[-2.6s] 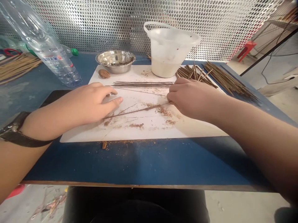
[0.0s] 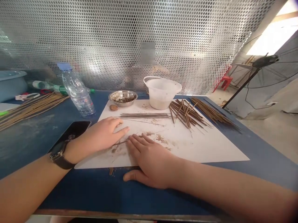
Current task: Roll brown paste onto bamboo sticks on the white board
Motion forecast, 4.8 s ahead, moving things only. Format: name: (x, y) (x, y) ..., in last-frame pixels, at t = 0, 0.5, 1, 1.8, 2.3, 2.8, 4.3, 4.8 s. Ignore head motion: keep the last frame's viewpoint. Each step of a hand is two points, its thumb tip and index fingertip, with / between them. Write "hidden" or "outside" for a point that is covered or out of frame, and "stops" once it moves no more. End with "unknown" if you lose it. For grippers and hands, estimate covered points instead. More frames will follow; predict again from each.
left hand: (128, 128)/(123, 124) (129, 128)/(123, 124) (130, 128)/(123, 123) (127, 128)/(126, 129) (175, 205)/(159, 206) (146, 132)/(144, 137) unknown
right hand: (120, 186)/(126, 141) (122, 174)/(125, 137) (126, 174)/(128, 137) (122, 183)/(128, 141) (129, 166)/(128, 139) (129, 180)/(130, 147) (128, 175)/(132, 138) (129, 176)/(132, 139)

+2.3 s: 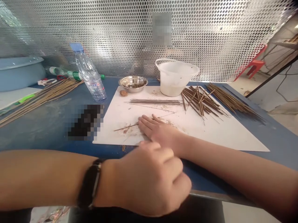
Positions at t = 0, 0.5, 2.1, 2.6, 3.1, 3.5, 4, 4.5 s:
paste-coated bamboo stick: (139, 124) hidden (144, 126) stops
left hand: (182, 179)/(166, 178) (156, 114)/(154, 120) unknown
right hand: (138, 146)/(137, 123) (139, 156)/(139, 130) (138, 152)/(141, 122) (139, 153)/(141, 123) (141, 149)/(141, 122) (143, 151)/(140, 122) (143, 150)/(141, 121) (138, 151)/(144, 122)

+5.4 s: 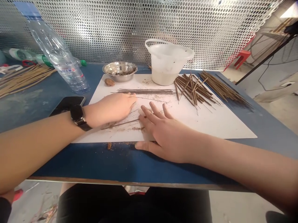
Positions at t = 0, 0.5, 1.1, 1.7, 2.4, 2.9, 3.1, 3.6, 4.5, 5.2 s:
right hand: (130, 145)/(137, 114) (130, 137)/(138, 109) (128, 158)/(135, 118) (127, 153)/(133, 119) (124, 157)/(131, 118) (127, 163)/(134, 118) (128, 161)/(134, 116) (129, 159)/(135, 116) (134, 156)/(139, 117) (133, 144)/(141, 112)

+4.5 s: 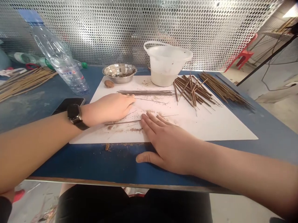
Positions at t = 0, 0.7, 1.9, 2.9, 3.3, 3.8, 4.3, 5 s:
paste-coated bamboo stick: (140, 121) (141, 117) (139, 117) (141, 116) (142, 116) (142, 115) (136, 118) (127, 123)
right hand: (131, 158)/(138, 119) (131, 145)/(140, 113) (124, 146)/(136, 114) (134, 140)/(140, 112) (139, 136)/(142, 111) (139, 134)/(140, 111) unknown

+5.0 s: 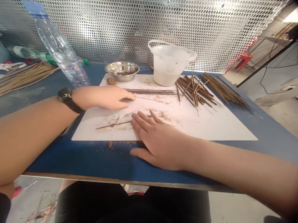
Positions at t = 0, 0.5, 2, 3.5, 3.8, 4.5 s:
paste-coated bamboo stick: (131, 121) (134, 124) (136, 117) (141, 118) (139, 114) (143, 118)
left hand: (131, 104)/(138, 99) (130, 105)/(137, 100) (131, 104)/(137, 99) (132, 90)/(134, 92) (167, 150)/(162, 156) (136, 100)/(135, 103)
right hand: (130, 151)/(129, 122) (129, 156)/(132, 121) (125, 149)/(133, 114) (136, 150)/(140, 115) (145, 131)/(139, 109) (142, 137)/(142, 114)

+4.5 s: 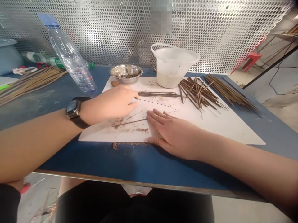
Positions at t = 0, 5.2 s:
paste-coated bamboo stick: (146, 120) (133, 123)
right hand: (145, 139)/(145, 116) (126, 164)/(130, 125)

